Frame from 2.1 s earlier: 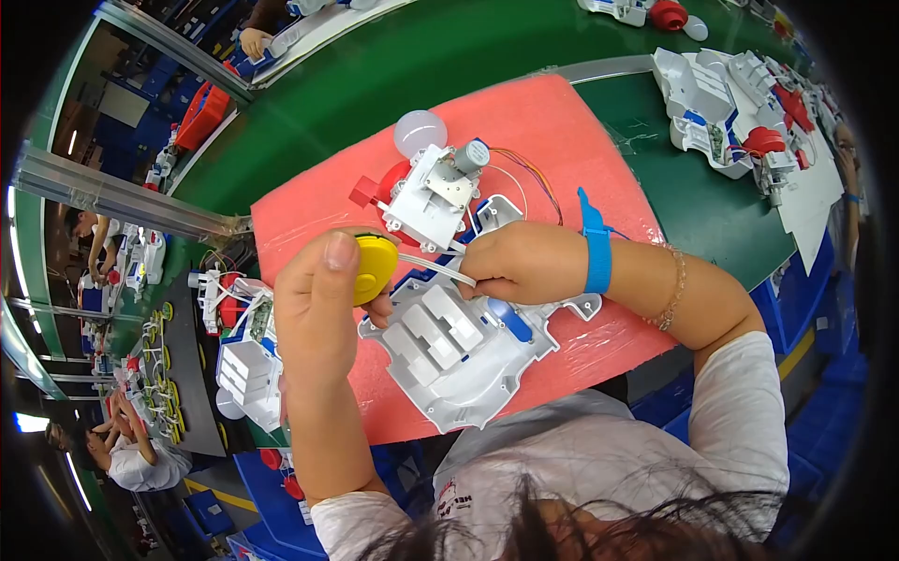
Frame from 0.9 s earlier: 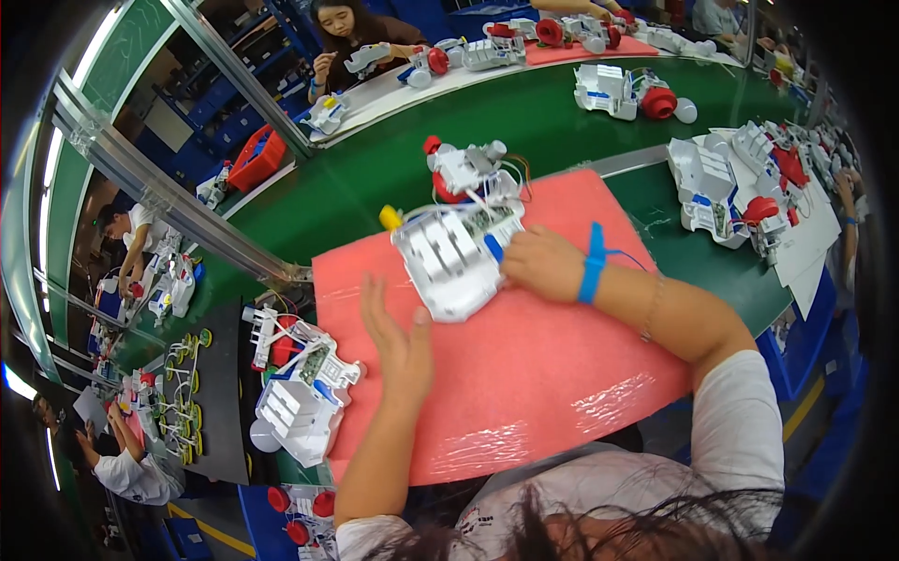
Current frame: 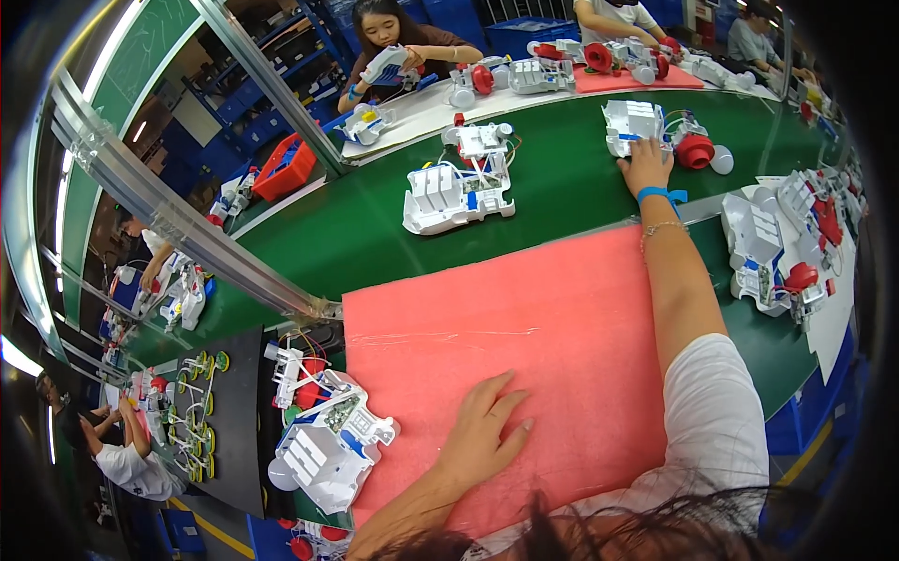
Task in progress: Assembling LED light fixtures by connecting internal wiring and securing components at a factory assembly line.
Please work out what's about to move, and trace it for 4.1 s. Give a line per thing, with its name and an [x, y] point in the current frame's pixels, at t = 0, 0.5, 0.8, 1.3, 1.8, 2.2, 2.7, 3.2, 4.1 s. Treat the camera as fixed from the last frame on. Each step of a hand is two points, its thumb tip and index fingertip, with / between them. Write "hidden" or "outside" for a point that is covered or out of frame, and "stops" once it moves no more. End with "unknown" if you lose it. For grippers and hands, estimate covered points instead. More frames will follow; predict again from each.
white plastic housing shell: [634, 128] [619, 135] [609, 138] [589, 190] [569, 415] [595, 432] stops
red and white motor module with bulb: [694, 149] [682, 149] [676, 151] [665, 167] [578, 300] [619, 307] [643, 332] [615, 324] [653, 314]
left hand: [526, 423]/[521, 393] [528, 426]/[530, 397] [532, 431]/[535, 403] [527, 422]/[529, 396] [479, 353]/[474, 329] [572, 279]/[558, 297] [623, 332]/[612, 295] [533, 301]/[530, 321] [615, 305]/[587, 291]
right hand: [622, 164]/[633, 141] [607, 171]/[622, 156] [588, 180]/[595, 155] [640, 203]/[637, 179] [645, 455]/[644, 442] [632, 409]/[623, 404] [610, 342]/[631, 282] [637, 310]/[639, 305] [634, 376]/[632, 361]

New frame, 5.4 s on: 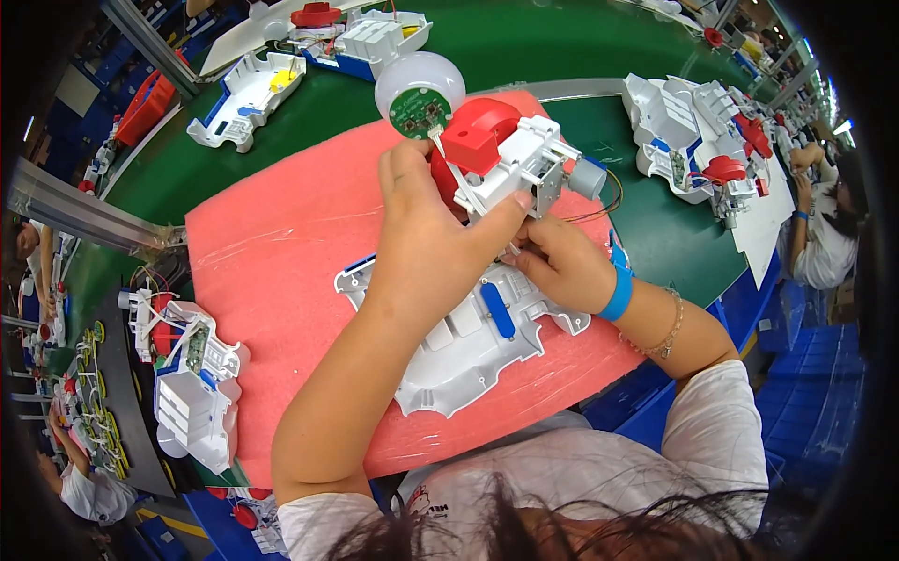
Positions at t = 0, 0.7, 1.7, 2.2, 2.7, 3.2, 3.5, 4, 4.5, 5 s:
red and white motor module with bulb: [503, 157] [497, 163] [491, 159] [494, 160] [497, 160] [503, 159] [486, 157] [474, 152] [475, 152] [453, 152]
left hand: [517, 199]/[439, 149] [513, 198]/[434, 148] [506, 196]/[431, 148] [507, 197]/[433, 144] [509, 200]/[432, 144] [514, 209]/[442, 150] [498, 196]/[441, 156] [483, 171]/[428, 139] [483, 174]/[439, 137] [464, 171]/[426, 140]
right hand: [512, 262]/[507, 247] [520, 254]/[507, 246] [517, 254]/[506, 246] [540, 257]/[535, 248] [535, 267]/[518, 252] [541, 274]/[518, 259] [546, 271]/[518, 256] [521, 241]/[522, 217] [530, 213]/[524, 191] [494, 255]/[490, 243]

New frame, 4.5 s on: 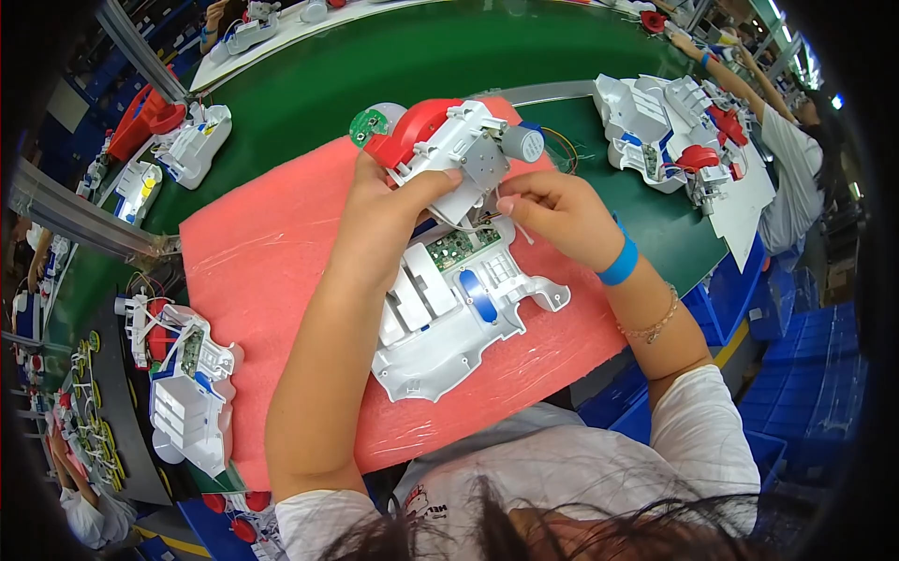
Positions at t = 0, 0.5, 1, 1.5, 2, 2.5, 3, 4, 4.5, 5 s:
red and white motor module with bulb: [449, 151] [431, 153] [437, 159] [435, 162] [442, 161] [444, 163] [417, 174] stops
yellow oval cap with wire: hidden hidden hidden hidden hidden hidden hidden [117, 523] [367, 112] [382, 145]
left hand: [458, 171]/[418, 142] [441, 171]/[407, 146] [438, 183]/[400, 151] [438, 186]/[403, 155] [445, 192]/[405, 154] [440, 195]/[411, 159] [125, 396]/[102, 394] [123, 492]/[111, 483] [407, 101]/[385, 103] [415, 130]/[398, 131]
right hand: [505, 208]/[499, 189] [474, 248]/[469, 238] [482, 253]/[478, 245] [485, 255]/[483, 246] [494, 257]/[479, 253] [504, 266]/[482, 257] [563, 207]/[540, 206] [614, 168]/[599, 156] [460, 251]/[444, 240] [454, 261]/[446, 259]

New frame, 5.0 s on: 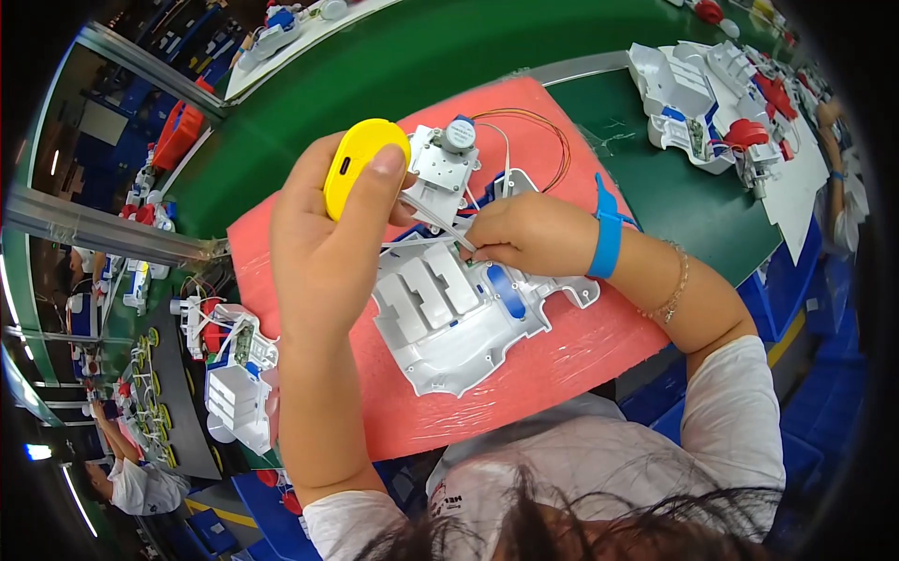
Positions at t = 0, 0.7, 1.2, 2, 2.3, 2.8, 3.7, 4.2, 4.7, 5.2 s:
white plastic housing shell: [464, 309] [479, 299] [270, 60] [429, 29] [221, 175] stops
red and white motor module with bulb: [440, 171] [440, 171] [284, 107] [339, 29] [184, 190] stops
yellow oval cap with wire: [365, 168] [408, 267] [234, 95] [425, 30] [210, 193] stops
white plastic housing shell: [677, 105] [677, 105] [677, 105] [637, 87] [473, 294] [485, 295] stops
red and white motor module with bulb: [751, 146] [751, 146] [751, 146] [730, 141] [589, 188] [521, 140] [500, 146] [465, 139] [481, 142] [483, 148]
left hand: [397, 147]/[392, 144] [441, 320]/[410, 237] [263, 78]/[226, 83] [423, 47]/[398, 12] [455, 145]/[434, 78] [545, 183]/[491, 97] [476, 184]/[441, 91] [480, 153]/[454, 120] [501, 171]/[419, 110] [509, 185]/[423, 114]
right hand: [483, 257]/[475, 254] [507, 247]/[483, 223] [653, 123]/[649, 112] [638, 156]/[628, 140] [521, 420]/[519, 414] [587, 300]/[585, 269] [515, 68]/[503, 87] [576, 103]/[565, 95] [524, 191]/[526, 222] [553, 182]/[548, 208]

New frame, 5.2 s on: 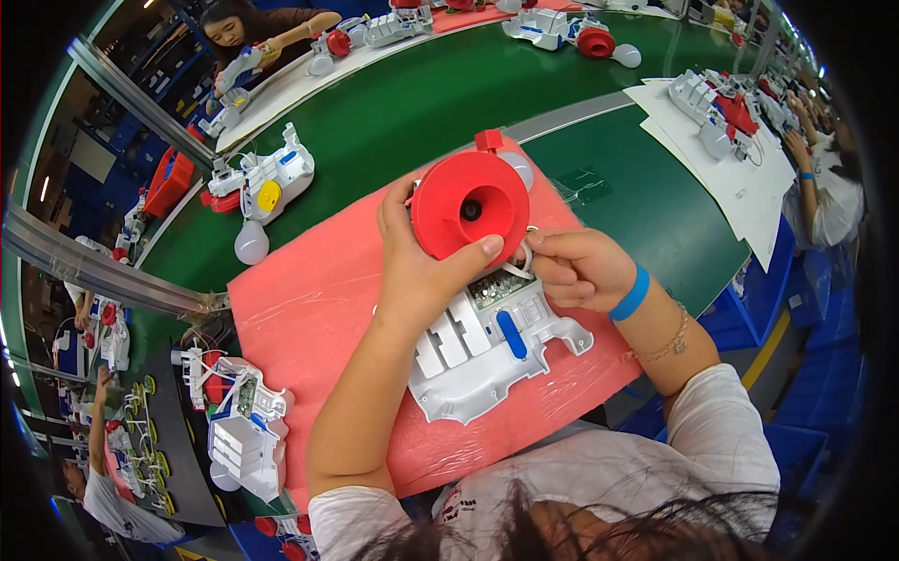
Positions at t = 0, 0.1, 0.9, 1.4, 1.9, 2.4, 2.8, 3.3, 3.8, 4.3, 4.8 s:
red and white motor module with bulb: [469, 209] [481, 216] [499, 222] [473, 213] [489, 226] [469, 210] [471, 208] [472, 209] [480, 211] [488, 215] [495, 217]
left hand: [497, 243]/[415, 180] [504, 254]/[421, 181] [522, 268]/[440, 172] [494, 234]/[426, 173] [502, 262]/[437, 174] [496, 230]/[434, 178] [495, 227]/[442, 178] [498, 228]/[442, 178] [505, 232]/[446, 178] [512, 244]/[450, 182] [517, 241]/[455, 189]
right hand: [533, 236]/[531, 260] [536, 236]/[531, 261] [546, 274]/[538, 269] [535, 263]/[504, 264] [514, 293]/[506, 289] [513, 281]/[516, 272] [521, 280]/[519, 272] [525, 282]/[519, 273] [528, 283]/[520, 273] [548, 291]/[528, 280] [551, 293]/[526, 285]

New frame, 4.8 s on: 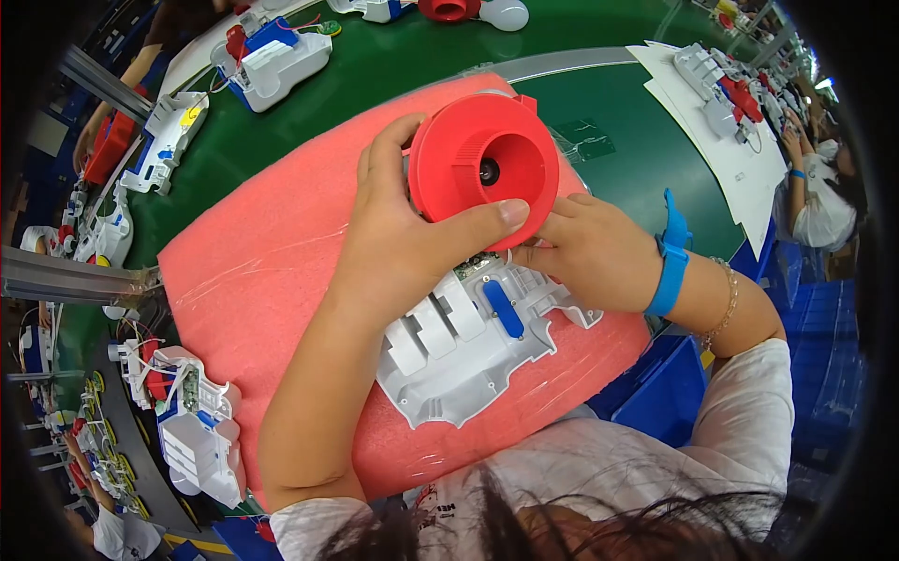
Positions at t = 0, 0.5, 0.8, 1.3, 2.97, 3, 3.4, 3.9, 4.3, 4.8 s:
red and white motor module with bulb: [483, 171] [475, 160] [449, 141] [468, 141] [484, 139] [481, 139] [493, 153] [541, 162] [505, 169] [501, 164]
left hand: [515, 209]/[426, 129] [507, 184]/[422, 126] [479, 140]/[448, 140] [499, 146]/[424, 119] [515, 169]/[414, 107] [514, 165]/[414, 108] [516, 196]/[426, 104] [576, 232]/[466, 110] [531, 218]/[438, 123] [524, 201]/[440, 131]
right hand: [540, 266]/[509, 255] [542, 257]/[509, 249] [531, 289]/[495, 271] [496, 239]/[502, 223] [502, 250]/[494, 236] [503, 250]/[496, 237] [508, 258]/[499, 246] [526, 256]/[506, 244] [512, 265]/[489, 258] [518, 266]/[499, 254]

